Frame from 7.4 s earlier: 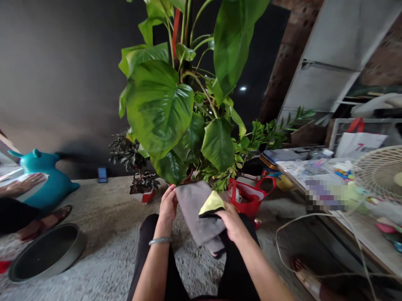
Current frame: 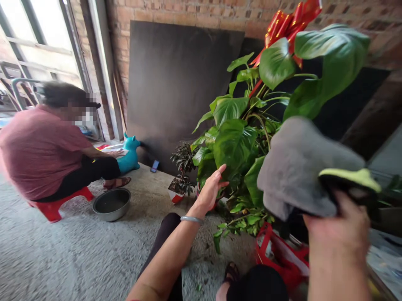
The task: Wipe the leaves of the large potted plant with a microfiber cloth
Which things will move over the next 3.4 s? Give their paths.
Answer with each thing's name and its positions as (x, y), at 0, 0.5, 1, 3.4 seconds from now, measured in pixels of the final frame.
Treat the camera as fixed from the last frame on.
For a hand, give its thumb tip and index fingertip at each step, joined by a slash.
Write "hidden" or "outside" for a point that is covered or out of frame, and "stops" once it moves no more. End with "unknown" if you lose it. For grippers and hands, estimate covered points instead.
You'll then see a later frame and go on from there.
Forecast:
gray and yellow microfiber cloth: (309, 171) (235, 197) (292, 161) (263, 191)
left hand: (221, 173)/(226, 168) (232, 189)/(224, 171) (221, 182)/(220, 172) (215, 180)/(215, 184)
right hand: (323, 181)/(328, 180) (246, 198)/(239, 196) (284, 171)/(284, 166) (260, 197)/(259, 194)

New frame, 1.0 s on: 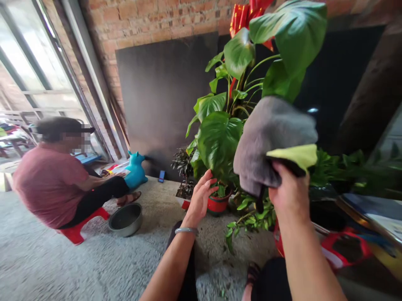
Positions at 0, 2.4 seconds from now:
gray and yellow microfiber cloth: (273, 146) (255, 182)
left hand: (210, 181)/(211, 171) (213, 179)/(214, 183)
right hand: (266, 158)/(268, 153) (252, 189)/(253, 186)

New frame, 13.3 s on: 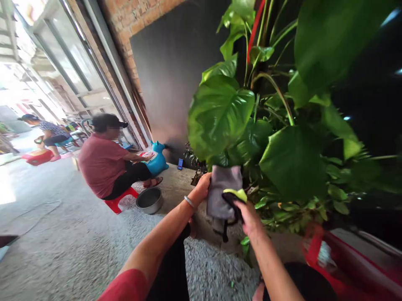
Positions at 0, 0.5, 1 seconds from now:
gray and yellow microfiber cloth: (225, 196) (246, 169) (228, 212)
right hand: (231, 198)/(230, 195) (248, 180)/(249, 182) (229, 214)/(227, 216)

